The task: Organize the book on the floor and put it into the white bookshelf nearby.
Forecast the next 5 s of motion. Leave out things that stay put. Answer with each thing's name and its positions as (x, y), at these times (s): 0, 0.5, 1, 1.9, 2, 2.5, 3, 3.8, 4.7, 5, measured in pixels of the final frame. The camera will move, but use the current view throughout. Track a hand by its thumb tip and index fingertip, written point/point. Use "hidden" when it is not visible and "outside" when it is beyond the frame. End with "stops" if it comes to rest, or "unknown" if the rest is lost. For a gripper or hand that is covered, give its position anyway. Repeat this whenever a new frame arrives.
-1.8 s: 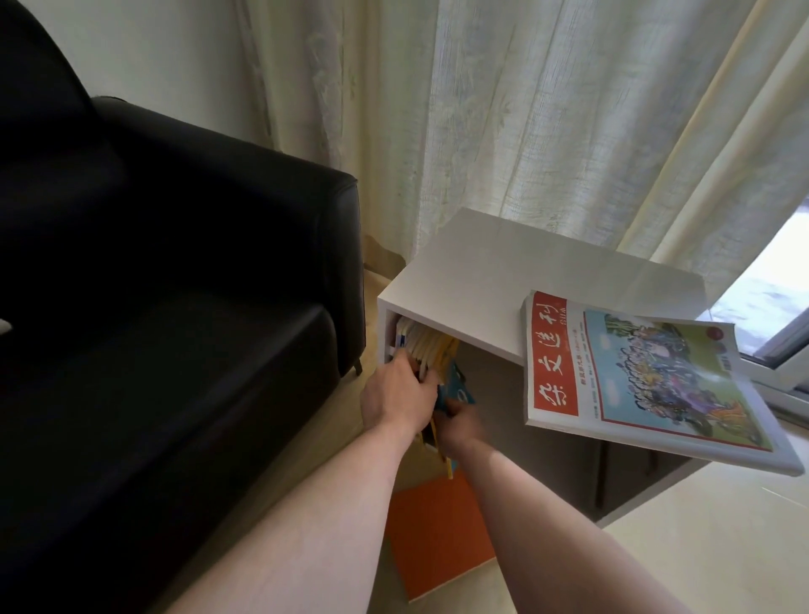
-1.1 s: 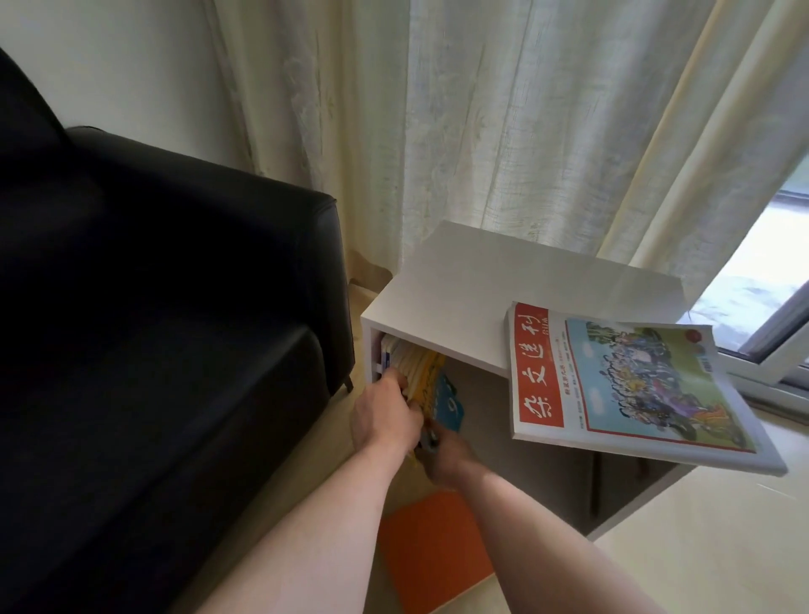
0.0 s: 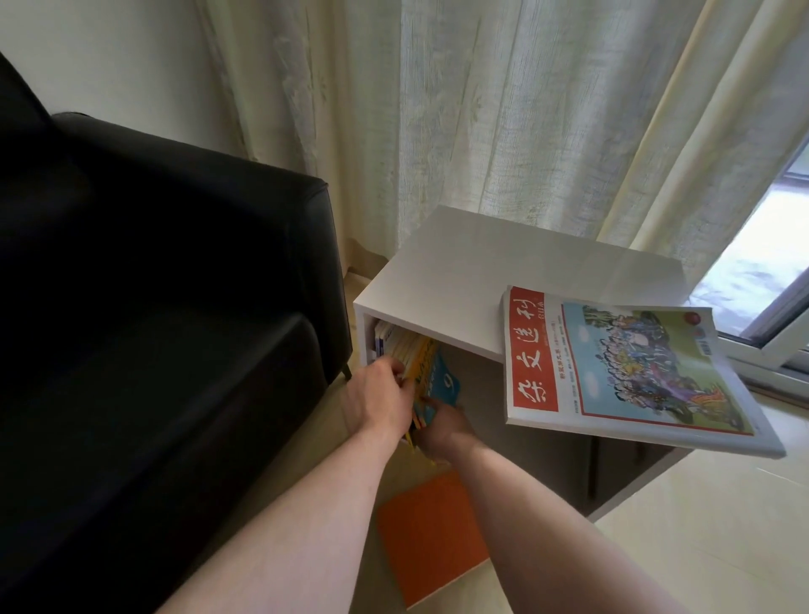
left hand: (407, 370)/(400, 361) (407, 364)/(401, 357) (398, 365)/(393, 354) outside/(786, 605) outside outside outside outside outside outside
right hand: (416, 429)/(419, 402) (409, 421)/(419, 395) (428, 459)/(422, 428) outside outside outside outside outside outside outside

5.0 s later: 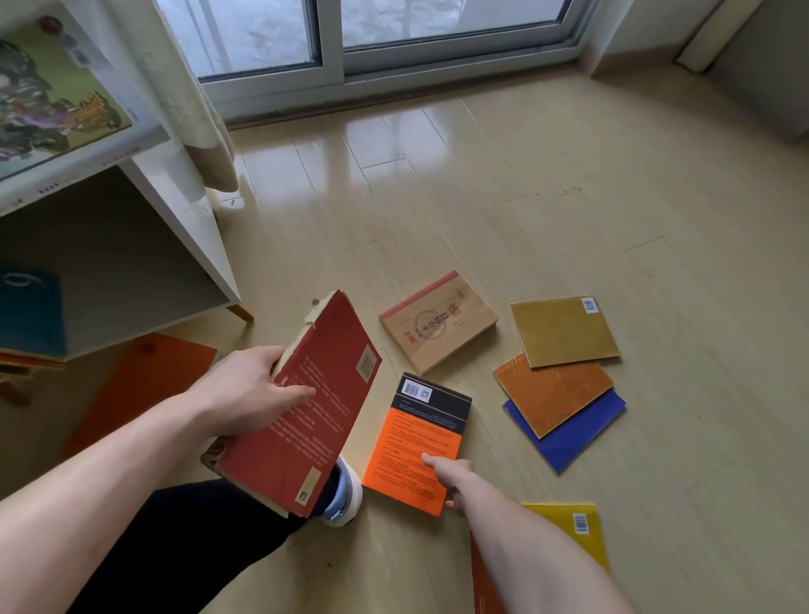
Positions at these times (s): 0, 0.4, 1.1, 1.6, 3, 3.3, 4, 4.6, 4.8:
worn red and beige book: (303, 405) (301, 397) (265, 360) outside outside outside outside (22, 443) (13, 409)
orange and black book: (418, 443) (415, 437) (411, 372) outside outside outside outside outside outside
left hand: (319, 383)/(306, 366) (317, 374)/(301, 360) (268, 322)/(260, 316) unknown
right hand: (419, 456)/(443, 467) (425, 449)/(436, 460) (441, 374)/(424, 376) (220, 185)/(181, 165) outside outside outside outside/(61, 334) outside/(55, 316)

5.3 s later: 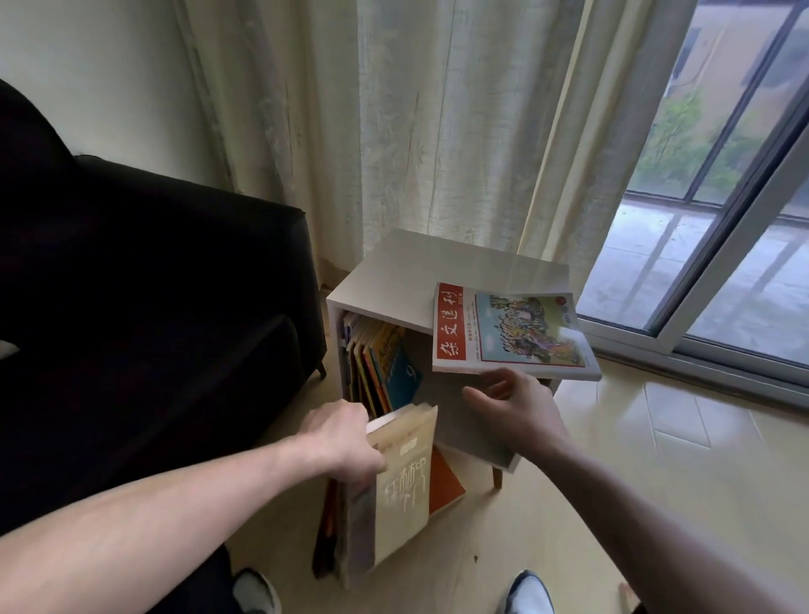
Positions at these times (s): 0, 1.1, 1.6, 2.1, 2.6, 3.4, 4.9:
magazine with red title band: (511, 330) (395, 422) (423, 397) (413, 369) (401, 372) (394, 362) (398, 362)
worn red and beige book: (389, 487) (307, 453) (305, 455) (316, 444) (319, 430) (322, 423) (313, 422)
orange and black book: (329, 525) (252, 490) (244, 494) (258, 480) (268, 459) (272, 455) (262, 452)
left hand: (382, 463)/(367, 445) (307, 418)/(284, 407) (300, 430)/(279, 415) (312, 419)/(295, 405) (314, 409)/(299, 398) (316, 407)/(301, 395) (306, 412)/(293, 399)
right hand: (461, 384)/(476, 376) (428, 407)/(421, 402) (444, 400)/(447, 380) (421, 391)/(429, 376) (388, 405)/(402, 393) (382, 392)/(396, 383) (369, 394)/(396, 368)

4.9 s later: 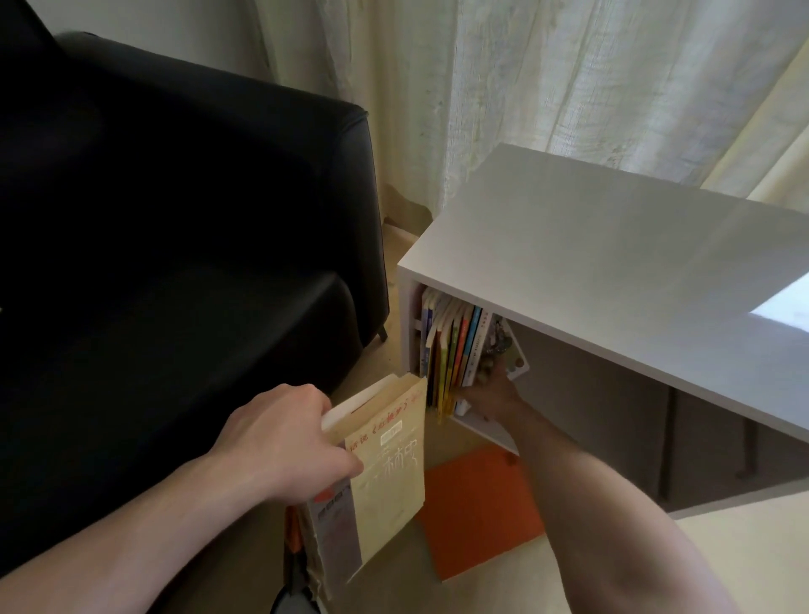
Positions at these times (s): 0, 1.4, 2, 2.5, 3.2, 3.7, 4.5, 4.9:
magazine with red title band: (493, 352) (499, 366) (491, 355) (492, 355) (502, 355) (513, 363) stops
worn red and beige book: (373, 479) (373, 477) (375, 479) (383, 481) (374, 480) (378, 505) (561, 512) (596, 426)
orange and black book: (293, 532) (298, 534) (295, 533) (303, 536) (295, 536) (289, 559) (497, 573) (557, 484)
left hand: (363, 461)/(344, 432) (364, 458)/(341, 431) (366, 462)/(347, 429) (370, 460)/(349, 430) (361, 461)/(342, 431) (369, 483)/(348, 445) (568, 486)/(511, 460) (602, 417)/(549, 398)
right hand: (447, 392)/(485, 354) (474, 403)/(475, 387) (483, 407)/(500, 353) (457, 395)/(492, 342) (461, 388)/(493, 358) (507, 454)/(521, 399) outside/(536, 483) (537, 478)/(600, 421)

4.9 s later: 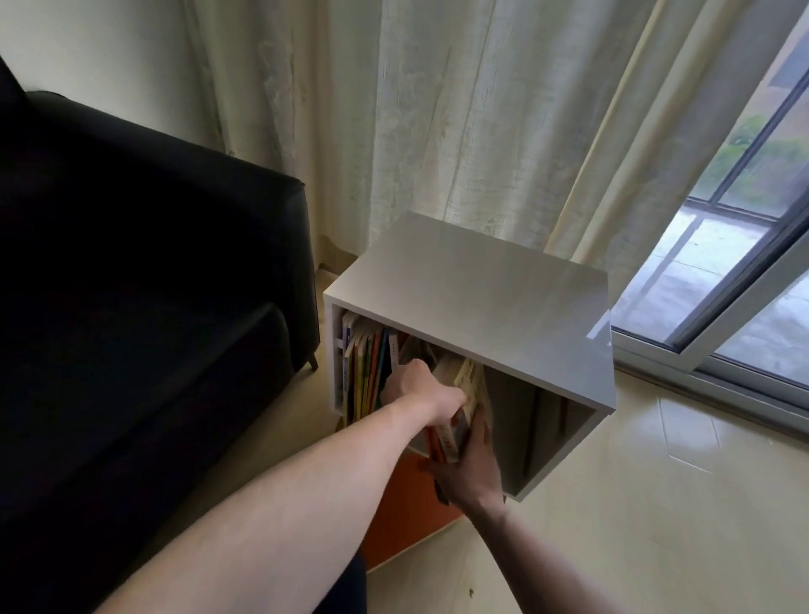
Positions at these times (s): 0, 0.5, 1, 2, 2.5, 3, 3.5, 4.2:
magazine with red title band: (402, 351) (402, 351) (402, 351) (412, 363) (417, 369) (392, 357) hidden hidden
worn red and beige book: (463, 405) (470, 395) (450, 393) (470, 392) (469, 390) (433, 378) (440, 379) (456, 381)
orange and black book: (437, 449) (455, 382) (436, 380) (450, 386) (448, 383) (416, 374) (422, 376) (434, 378)
thin books with blue cover: (380, 365) (380, 365) (380, 365) (388, 341) (394, 345) (383, 360) (401, 352) (412, 344)
left hand: (461, 394)/(431, 387) (482, 409)/(446, 385) (441, 379)/(430, 368) (418, 358)/(410, 358) (419, 355)/(410, 368) (388, 394)/(384, 391) (401, 390)/(385, 340) (426, 347)/(421, 343)
right hand: (426, 450)/(469, 406) (432, 440)/(453, 427) (416, 417)/(444, 401) (434, 412)/(443, 411) (432, 414)/(444, 414) (399, 409)/(412, 401) (405, 412)/(416, 403) (417, 414)/(426, 407)

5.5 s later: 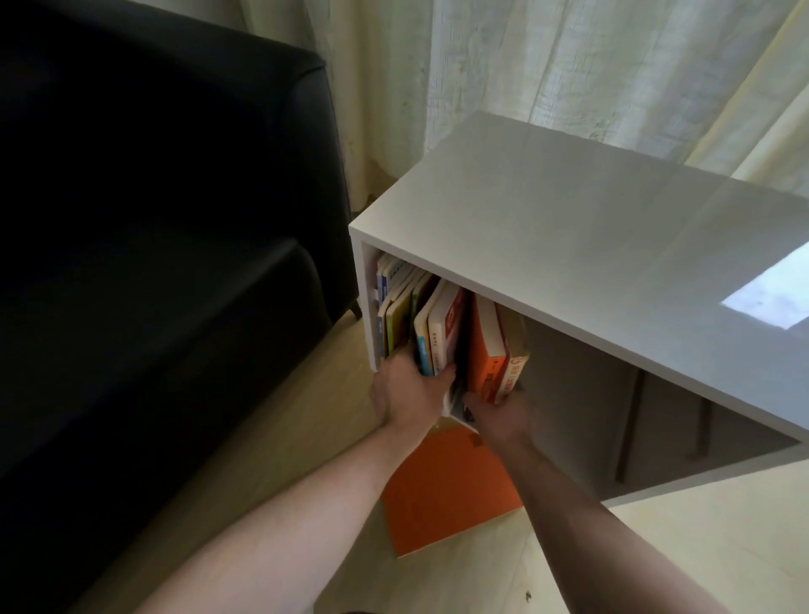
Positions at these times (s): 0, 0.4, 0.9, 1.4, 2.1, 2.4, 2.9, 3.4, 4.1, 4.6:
magazine with red title band: (446, 327) (440, 334) (434, 341) (433, 345) (433, 345) (433, 345) hidden hidden hidden hidden
worn red and beige book: (512, 354) (491, 350) (477, 354) (473, 344) stops
orange and black book: (485, 352) (468, 351) (450, 350) (451, 356) (451, 356) (451, 356) hidden hidden hidden hidden
thin books with blue cover: (425, 335) (421, 345) (420, 351) (409, 371) (409, 371) hidden hidden hidden hidden hidden
left hand: (452, 361)/(428, 347) (438, 364)/(430, 364) (436, 365)/(428, 354) (422, 405)/(413, 395) outside unknown
right hand: (466, 393)/(485, 378) (451, 392)/(474, 364) (450, 406)/(491, 366) (469, 456)/(493, 397) outside outside outside outside outside outside

